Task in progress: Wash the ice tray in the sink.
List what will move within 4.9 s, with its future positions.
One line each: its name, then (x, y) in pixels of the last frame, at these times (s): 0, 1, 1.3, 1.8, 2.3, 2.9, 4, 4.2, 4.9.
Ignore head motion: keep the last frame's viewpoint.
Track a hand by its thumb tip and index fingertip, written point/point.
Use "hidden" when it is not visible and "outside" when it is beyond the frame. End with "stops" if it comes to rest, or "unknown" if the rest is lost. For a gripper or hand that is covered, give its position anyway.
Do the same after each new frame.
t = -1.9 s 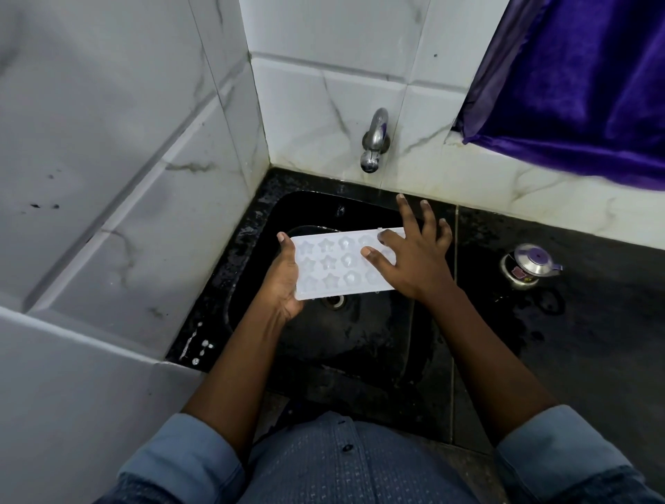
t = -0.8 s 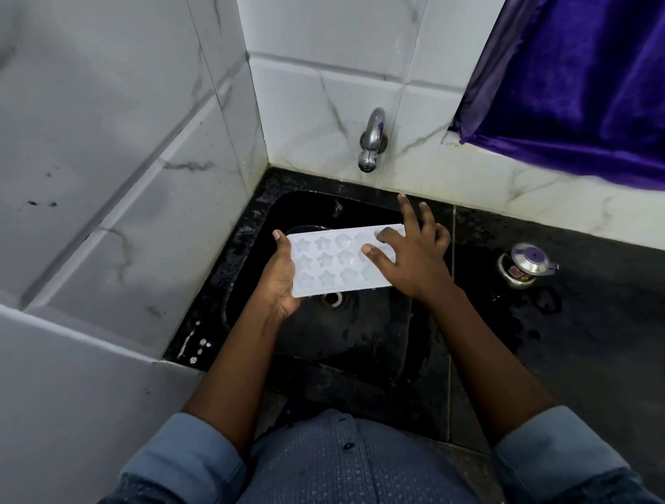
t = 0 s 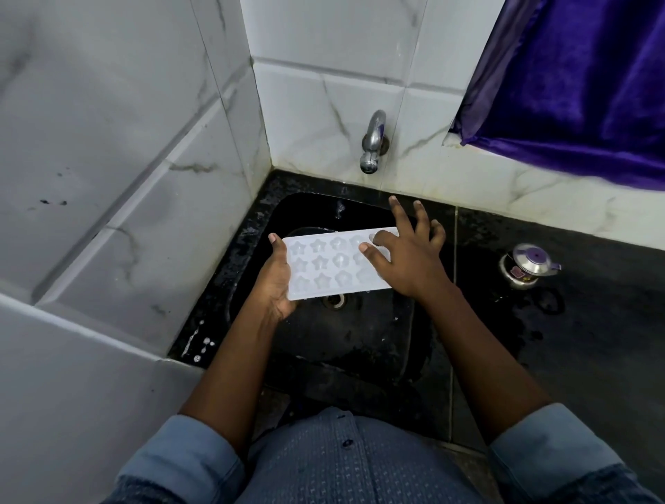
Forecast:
white plastic ice tray: (346, 263) (353, 270) (354, 266) (360, 262) (364, 267) stops
left hand: (271, 232)/(313, 248) (278, 237)/(322, 253) (278, 235)/(324, 251) (284, 230)/(330, 245) (289, 231)/(332, 248) stops
right hand: (365, 243)/(372, 244) (348, 254)/(360, 256) (350, 254)/(361, 252) (354, 248)/(366, 251) (359, 248)/(372, 258) (356, 254)/(371, 259) (355, 251)/(369, 259) (356, 251)/(372, 254) (339, 259)/(349, 253)

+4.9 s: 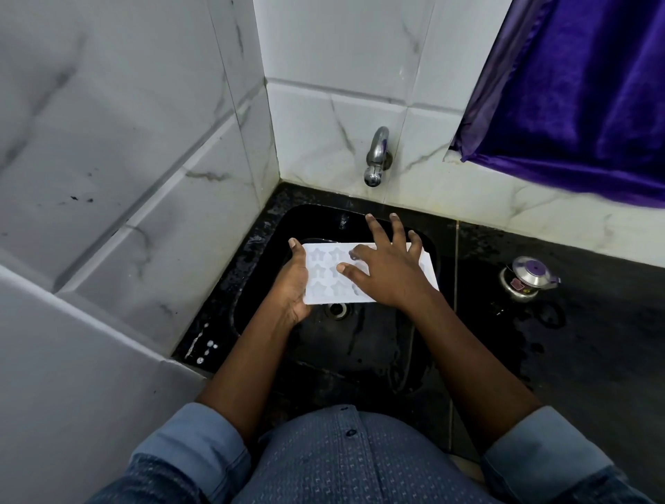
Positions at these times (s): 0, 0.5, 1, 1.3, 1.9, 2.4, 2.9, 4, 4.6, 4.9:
right hand: (342, 263)/(352, 259) (340, 261)/(352, 258) (340, 260)/(352, 255) (340, 260)/(353, 256) (341, 262)/(353, 257) (341, 261)/(354, 257) (340, 260)/(353, 261) (326, 267)/(337, 261) stops

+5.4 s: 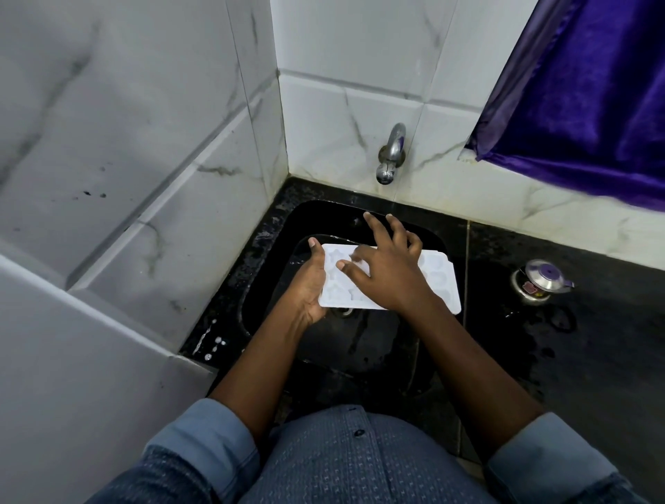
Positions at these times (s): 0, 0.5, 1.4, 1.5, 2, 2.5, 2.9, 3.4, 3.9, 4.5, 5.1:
white plastic ice tray: (387, 277) (388, 280) (388, 281) (391, 281) (387, 282) (383, 282) (380, 281) (376, 276) (377, 276) (373, 274) (372, 275)
left hand: (310, 237)/(350, 260) (312, 238)/(351, 262) (312, 242)/(354, 262) (315, 244)/(358, 262) (310, 239)/(352, 259) (309, 238)/(349, 257) (301, 241)/(345, 260) (297, 238)/(336, 258) (297, 243)/(342, 258) (297, 243)/(337, 259) (292, 240)/(339, 255)
right hand: (342, 260)/(353, 264) (342, 260)/(354, 269) (337, 263)/(350, 259) (331, 269)/(338, 260) (324, 259)/(332, 268) (316, 257)/(329, 274) (315, 261)/(324, 269) (310, 289)/(318, 283) (309, 283)/(322, 284) stops

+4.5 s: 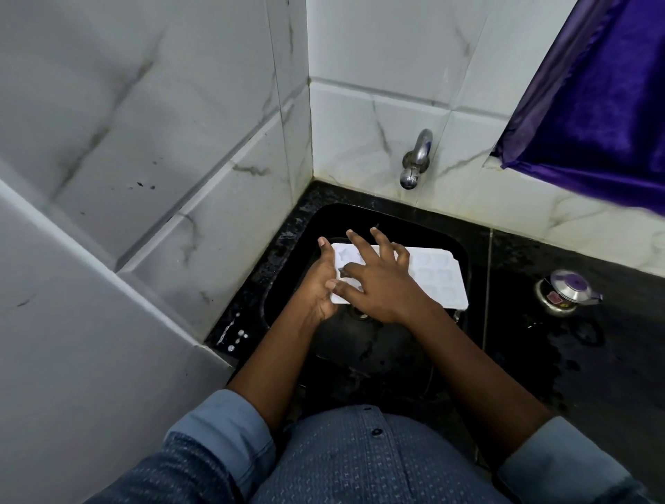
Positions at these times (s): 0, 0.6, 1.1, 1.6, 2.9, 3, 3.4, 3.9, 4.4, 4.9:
right hand: (331, 279)/(341, 281) (332, 279)/(341, 281) (332, 276)/(340, 283) (329, 277)/(338, 283) (346, 271)/(356, 280) (344, 273)/(355, 278) (347, 272)/(356, 279) (348, 272)/(356, 280) (349, 270)/(355, 281) (378, 267)/(379, 273)

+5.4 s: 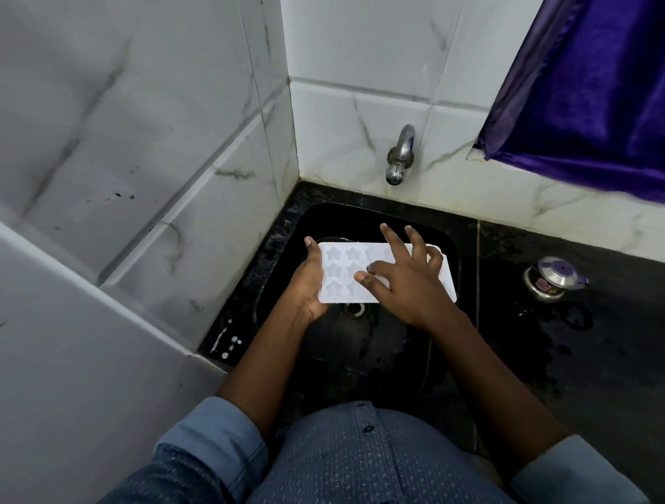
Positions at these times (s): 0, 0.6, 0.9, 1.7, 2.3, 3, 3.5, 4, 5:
white plastic ice tray: (383, 272) (380, 276) (378, 274) (380, 276) (378, 272) (380, 273) (369, 267) (372, 267) (368, 263)
left hand: (305, 237)/(349, 256) (303, 243)/(347, 260) (300, 241)/(346, 258) (303, 241)/(347, 259) (299, 240)/(345, 256) (301, 242)/(348, 257) (291, 235)/(336, 251) (296, 235)/(341, 250) (293, 229)/(336, 247)
right hand: (360, 271)/(368, 277) (355, 268)/(370, 293) (359, 267)/(368, 287) (350, 270)/(369, 290) (354, 267)/(362, 277) (352, 267)/(364, 280) (373, 276)/(378, 272) (370, 271)/(380, 271) (371, 266)/(376, 265)

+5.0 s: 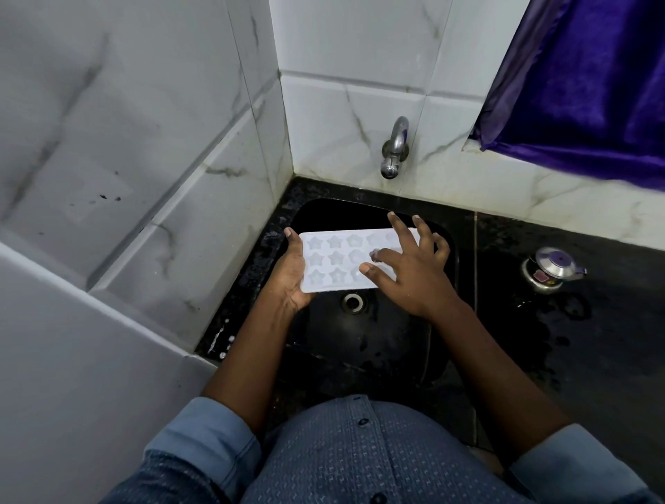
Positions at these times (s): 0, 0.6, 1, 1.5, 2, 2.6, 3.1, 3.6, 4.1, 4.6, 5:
right hand: (366, 263)/(372, 261) (366, 262)/(373, 263) (364, 263)/(375, 270) (368, 263)/(372, 264) (385, 261)/(389, 263) (391, 259)/(392, 263) (391, 255)/(391, 265) (392, 258)/(392, 263) (388, 260)/(391, 268) (408, 256)/(412, 265) (402, 253)/(405, 265)

